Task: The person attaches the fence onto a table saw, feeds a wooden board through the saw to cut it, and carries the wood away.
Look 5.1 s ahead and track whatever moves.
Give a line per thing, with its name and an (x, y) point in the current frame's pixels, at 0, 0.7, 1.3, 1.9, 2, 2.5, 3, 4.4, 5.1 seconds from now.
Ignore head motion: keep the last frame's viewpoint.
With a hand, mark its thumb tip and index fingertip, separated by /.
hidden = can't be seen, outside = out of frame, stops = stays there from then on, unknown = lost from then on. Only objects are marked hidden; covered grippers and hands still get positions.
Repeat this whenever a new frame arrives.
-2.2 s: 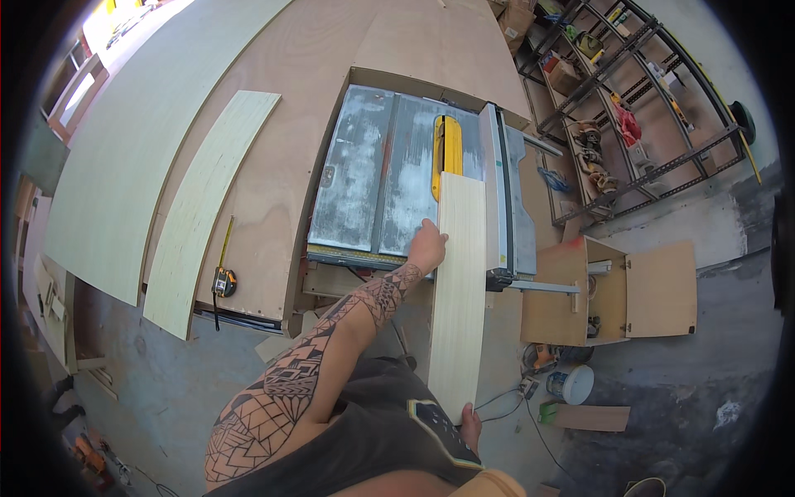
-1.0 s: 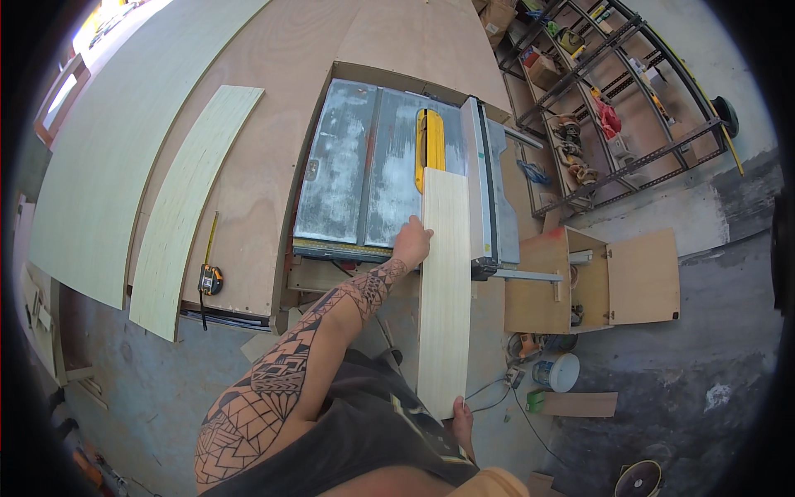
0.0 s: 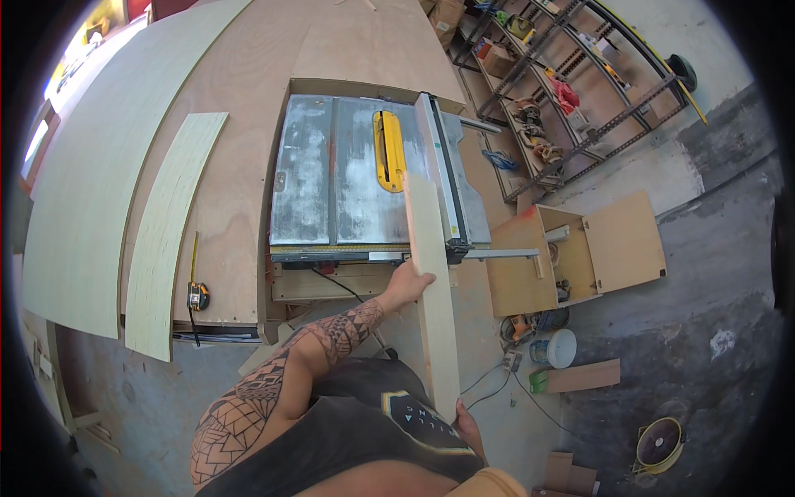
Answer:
narrow pale wooden board: (432, 288) (288, 207) (300, 217) (291, 261) (291, 266) (301, 266) (329, 235) (422, 285) (422, 281)
left hand: (436, 272)/(426, 262) (252, 189)/(238, 179) (302, 231)/(275, 221) (293, 288)/(269, 277) (293, 291)/(269, 280) (305, 286)/(285, 278) (321, 240)/(302, 237) (403, 254)/(382, 227) (405, 243)/(385, 216)
right hand: (461, 396)/(444, 397) (472, 256)/(456, 249) (429, 271)/(417, 270) (407, 273)/(407, 274) (407, 273)/(407, 274) (428, 276)/(421, 272) (460, 255)/(454, 251) (454, 368)/(457, 382) (453, 366)/(452, 380)

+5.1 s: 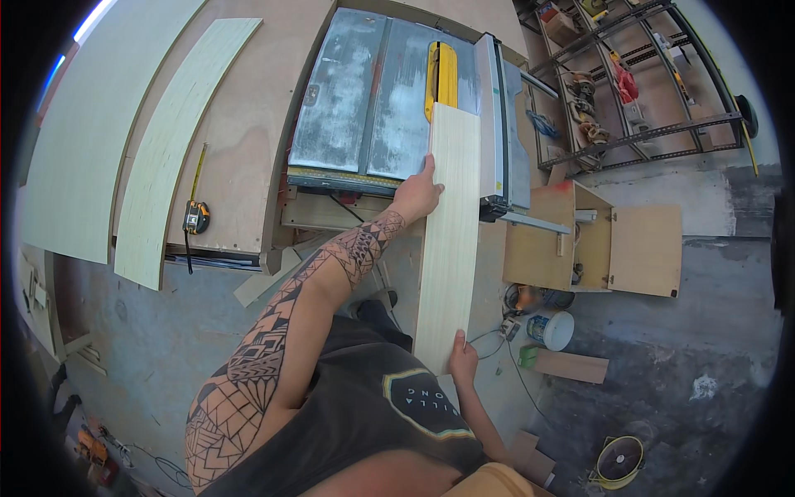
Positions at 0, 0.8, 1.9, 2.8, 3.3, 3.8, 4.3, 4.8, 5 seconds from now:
narrow pale wooden board: (450, 234) (456, 226) (454, 219) (450, 207) (451, 199) (450, 199) (450, 185) (451, 167) (449, 159)
left hand: (441, 189)/(424, 155) (444, 183)/(429, 150) (444, 173)/(428, 141) (441, 160)/(417, 131) (440, 152)/(413, 125) (440, 192)/(421, 159) (441, 171)/(421, 143) (441, 147)/(419, 138) (441, 139)/(419, 131)
right hand: (460, 331)/(455, 344) (466, 326)/(459, 338) (465, 317)/(460, 332) (463, 304)/(455, 319) (462, 294)/(453, 310) (461, 294)/(452, 310) (462, 277)/(453, 293) (465, 249)/(455, 267) (465, 240)/(456, 258)

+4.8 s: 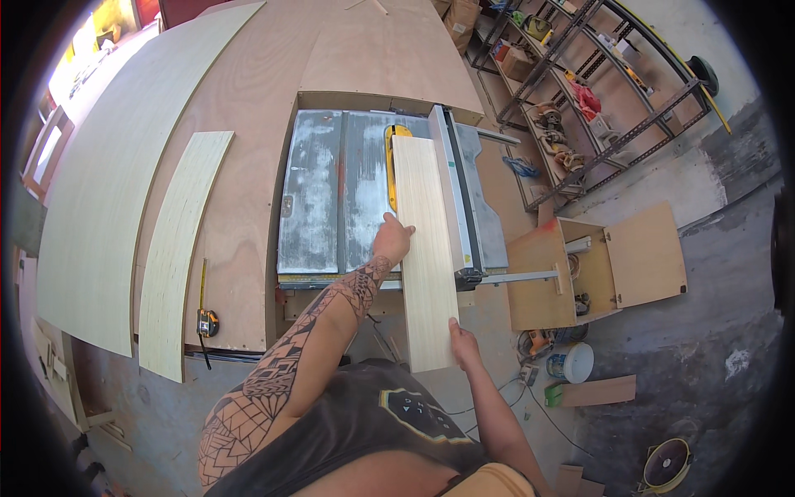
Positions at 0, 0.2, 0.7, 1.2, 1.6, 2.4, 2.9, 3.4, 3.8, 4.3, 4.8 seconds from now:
narrow pale wooden board: (425, 245) (423, 238) (422, 234) (421, 221) (422, 217) (419, 192) (417, 183) (417, 173) (414, 164) (412, 147) (410, 129)
left hand: (412, 229)/(391, 224) (410, 221)/(389, 218) (414, 245)/(397, 253) (413, 229)/(398, 237) (413, 225)/(397, 233) (416, 241)/(398, 244) (414, 226)/(399, 233) (415, 236)/(397, 242) (413, 236)/(397, 244) (403, 214)/(390, 222) (322, 196)/(310, 183)
right hand: (453, 317)/(449, 335) (452, 310)/(449, 326) (451, 303)/(448, 320) (448, 294)/(459, 301) (437, 327)/(428, 287) (436, 297)/(427, 251) (434, 292)/(432, 253) (431, 275)/(430, 237) (427, 261)/(427, 223) (424, 239)/(424, 202) (423, 212)/(421, 177)

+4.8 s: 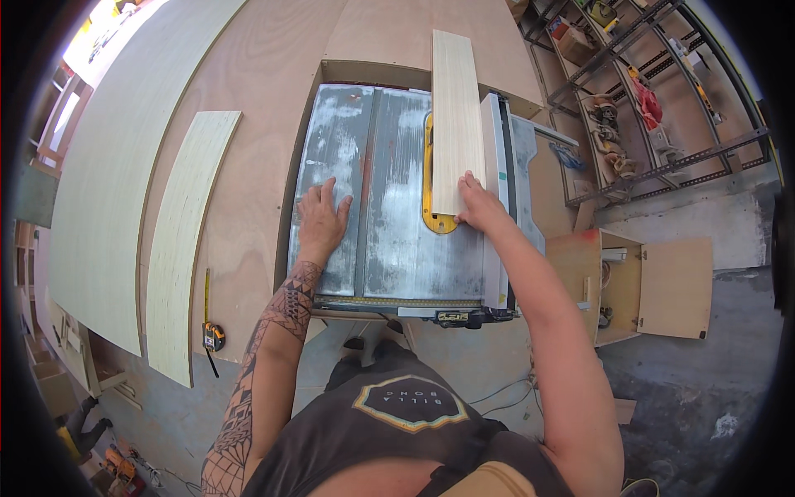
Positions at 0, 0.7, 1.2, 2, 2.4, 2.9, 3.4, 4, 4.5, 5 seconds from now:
narrow pale wooden board: (457, 119) (457, 70) (453, 62) (431, 51) (338, 84) (150, 261) (119, 282) (126, 291) stops
pale streaked wooden board: (180, 239) (180, 239) (180, 239) (180, 239) (180, 239) (180, 239) (180, 239) (177, 260) (167, 252) (279, 263)
left hand: (343, 197)/(329, 180) (339, 197)/(323, 181) (343, 199)/(324, 183) (350, 195)/(330, 179) (306, 206)/(337, 202) (153, 332)/(167, 339) (152, 350)/(133, 353) (174, 358)/(162, 374) (174, 358)/(177, 349) (264, 354)/(259, 346)
right hand: (460, 221)/(463, 178) (457, 143)/(456, 110) (443, 94)/(477, 79) (449, 56)/(460, 61) (350, 185)/(365, 169) (354, 380)/(354, 363) (359, 329)/(362, 329) (358, 297)/(355, 292) (407, 344)/(409, 342) (510, 289)/(497, 283)

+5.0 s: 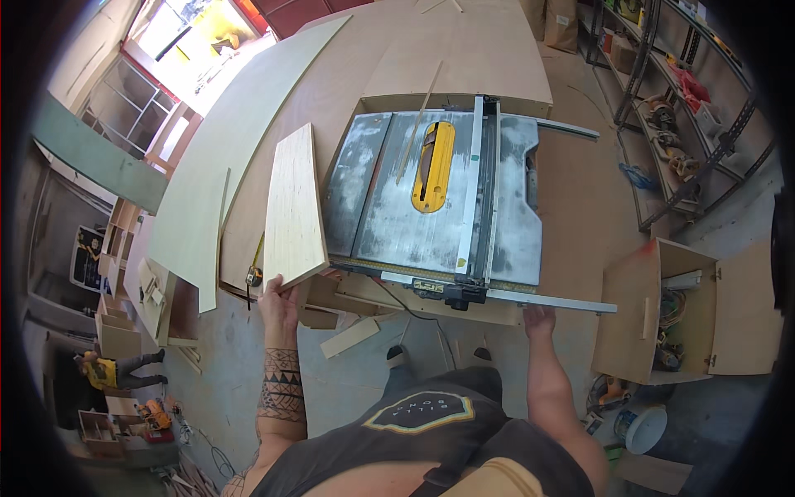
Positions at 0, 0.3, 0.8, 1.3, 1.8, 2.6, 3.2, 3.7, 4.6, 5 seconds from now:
pale streaked wooden board: (293, 201) (340, 221) (342, 265) (417, 341) (433, 352) (459, 349) (484, 348) (485, 344) (505, 329) (509, 329)
table saw rip fence: (478, 193) (478, 193) (478, 193) (490, 196) (482, 205) (481, 215) (488, 209) (497, 204) (500, 196) (503, 195)
left hand: (279, 273)/(281, 272) (320, 287)/(337, 287) (335, 343)/(343, 351) (372, 428)/(373, 432) (380, 431)/(371, 406) (390, 428)/(383, 400) (386, 426)/(384, 400) (391, 423)/(387, 395) stops
right hand: (552, 302)/(542, 297) (558, 276)/(543, 264) (516, 298)/(508, 294) (474, 291)/(481, 290) (475, 287)/(466, 289) (482, 302)/(471, 300) (510, 309)/(502, 305) (522, 306)/(514, 301) (513, 295)/(510, 294) (516, 293)/(513, 292)

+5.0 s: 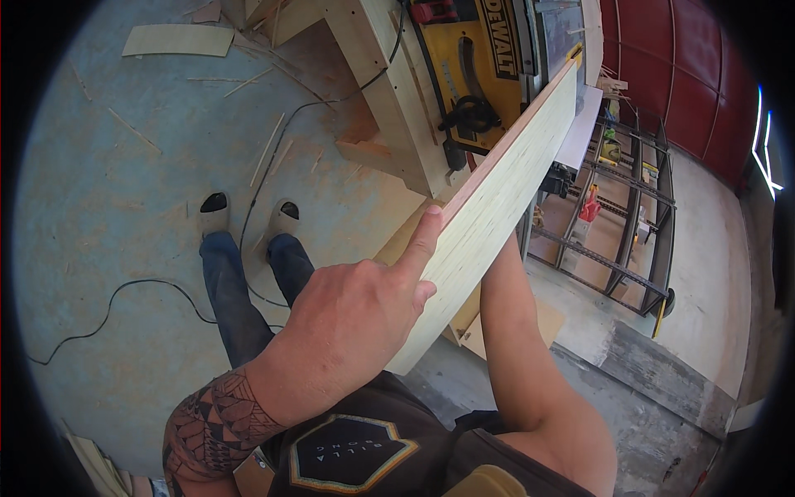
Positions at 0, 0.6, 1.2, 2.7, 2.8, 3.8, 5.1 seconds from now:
pale streaked wooden board: (489, 205) (489, 211) (491, 213) (464, 55) (462, 37) (570, 172) (472, 144)
left hand: (423, 294)/(420, 218) (425, 294)/(426, 215) (427, 295)/(428, 215) (306, 217)/(281, 232) (310, 206)/(282, 220) (448, 59)/(428, 85) (522, 88)/(506, 70)
right hand: (491, 175)/(471, 165) (490, 176)/(471, 165) (494, 178)/(476, 167) (436, 147)/(432, 143) (433, 144)/(425, 139) (518, 273)/(483, 261) (377, 304)/(341, 310)

